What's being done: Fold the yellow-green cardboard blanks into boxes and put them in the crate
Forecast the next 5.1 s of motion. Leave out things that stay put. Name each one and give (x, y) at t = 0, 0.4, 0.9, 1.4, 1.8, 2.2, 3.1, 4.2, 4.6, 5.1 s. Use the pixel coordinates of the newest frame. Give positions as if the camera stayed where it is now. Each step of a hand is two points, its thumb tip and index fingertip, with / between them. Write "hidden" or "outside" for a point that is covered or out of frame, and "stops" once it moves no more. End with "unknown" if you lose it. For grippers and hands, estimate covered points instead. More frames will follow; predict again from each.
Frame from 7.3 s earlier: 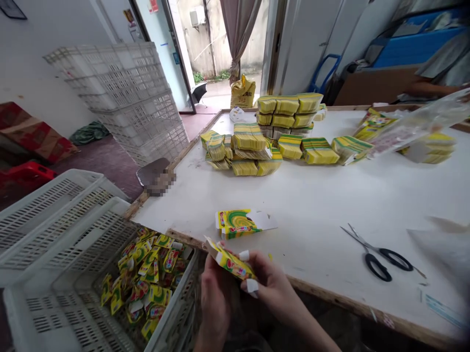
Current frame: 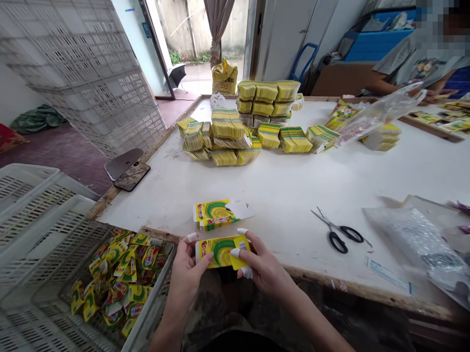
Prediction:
yellow-green cardboard box: (222, 252) (228, 252) (209, 258) hidden hidden hidden hidden hidden hidden hidden
yellow-green cardboard box: (218, 211) (218, 211) (218, 211) (215, 210) (194, 239) (191, 255) (217, 257) (232, 261) (235, 252) (236, 250)
left hand: (212, 249)/(198, 236) (217, 251)/(206, 234) (200, 261)/(192, 248) (143, 259)/(132, 253) (178, 259)/(186, 231) (154, 269)/(201, 238) (228, 265)/(212, 239) (231, 269)/(226, 249) (227, 253)/(234, 246) (229, 253)/(238, 248)
right hand: (239, 268)/(233, 254) (237, 262)/(237, 231) (220, 257)/(231, 223) (234, 220)/(224, 205) (217, 245)/(212, 222) (204, 285)/(208, 254) (239, 260)/(228, 260) (238, 257)/(232, 254) (244, 250)/(242, 248) (246, 250)/(244, 248)

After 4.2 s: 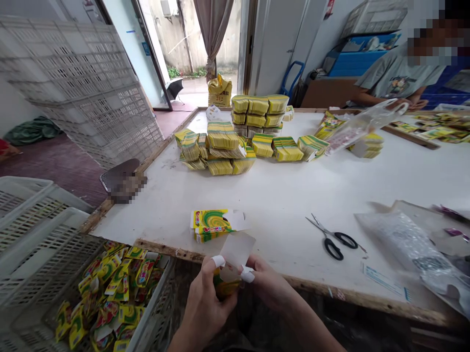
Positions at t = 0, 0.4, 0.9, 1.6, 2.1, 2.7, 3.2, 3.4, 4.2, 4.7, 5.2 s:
yellow-green cardboard box: (228, 272) (231, 262) (232, 260) (232, 264) (228, 266) (220, 267) (220, 271) (219, 272) (137, 280) hidden hidden
left hand: (228, 281)/(222, 260) (224, 264)/(231, 256) (225, 264)/(234, 258) (222, 270)/(226, 256) (225, 280)/(220, 243) (216, 282)/(216, 255) (216, 289)/(219, 258) (214, 290)/(219, 258) (143, 296)/(123, 273) (202, 282)/(203, 263) (216, 273)/(218, 259)
right hand: (234, 268)/(228, 265) (240, 260)/(239, 258) (243, 260)/(241, 258) (239, 264)/(237, 260) (234, 272)/(223, 260) (236, 272)/(233, 240) (239, 277)/(228, 268) (241, 278)/(229, 274) (228, 234)/(226, 216) (229, 233)/(221, 217) (227, 233)/(221, 216)

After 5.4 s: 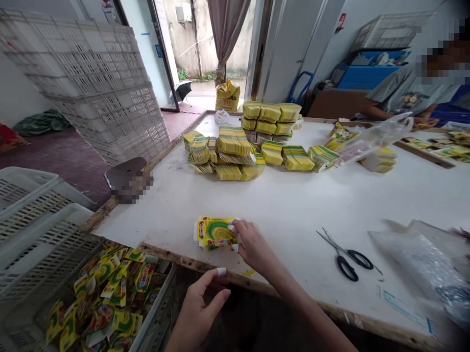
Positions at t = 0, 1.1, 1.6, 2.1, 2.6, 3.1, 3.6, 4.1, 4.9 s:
yellow-green cardboard box: (218, 231) (191, 290) (233, 263) (229, 277) (238, 295) (243, 297) (241, 287) (240, 290) (246, 292)
right hand: (239, 245)/(230, 228) (205, 347)/(206, 295) (248, 279)/(239, 268) (247, 285)/(241, 296) (256, 292)/(243, 294) (255, 266)/(250, 277) (278, 280)/(253, 281) (276, 295)/(253, 282) (258, 267)/(236, 271)

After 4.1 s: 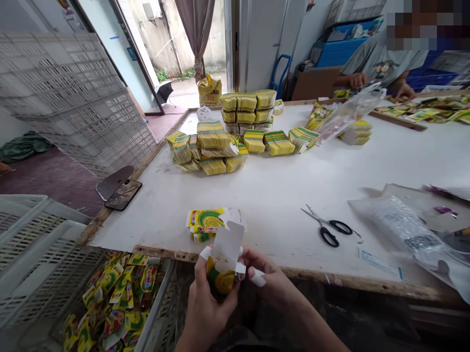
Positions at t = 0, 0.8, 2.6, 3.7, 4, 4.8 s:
yellow-green cardboard box: (209, 220) (209, 220) (208, 220) (206, 222) (190, 254) (182, 276)
left hand: (234, 279)/(207, 247) (230, 290)/(223, 256) (136, 292)/(120, 285) (220, 281)/(220, 265) (181, 260)/(193, 236) (157, 271)/(184, 257)
right hand: (251, 267)/(234, 261) (239, 247)/(223, 255) (228, 230)/(218, 217) (228, 230)/(222, 222) (227, 259)/(214, 251) (208, 308)/(205, 280)

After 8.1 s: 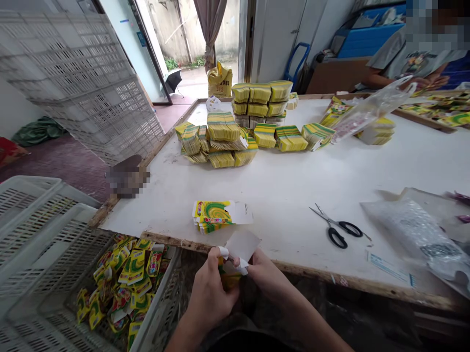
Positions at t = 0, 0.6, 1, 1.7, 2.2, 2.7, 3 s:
yellow-green cardboard box: (232, 268) (225, 258) (224, 256) (150, 259) hidden hidden hidden
yellow-green cardboard box: (217, 211) (217, 211) (217, 211) (216, 212) (209, 212) (209, 216) (205, 220)
left hand: (232, 279)/(227, 254) (223, 270)/(220, 246) (223, 269)/(220, 246) (171, 266)/(148, 249) (203, 265)/(203, 251) (217, 274)/(219, 260) (211, 266)/(210, 244)

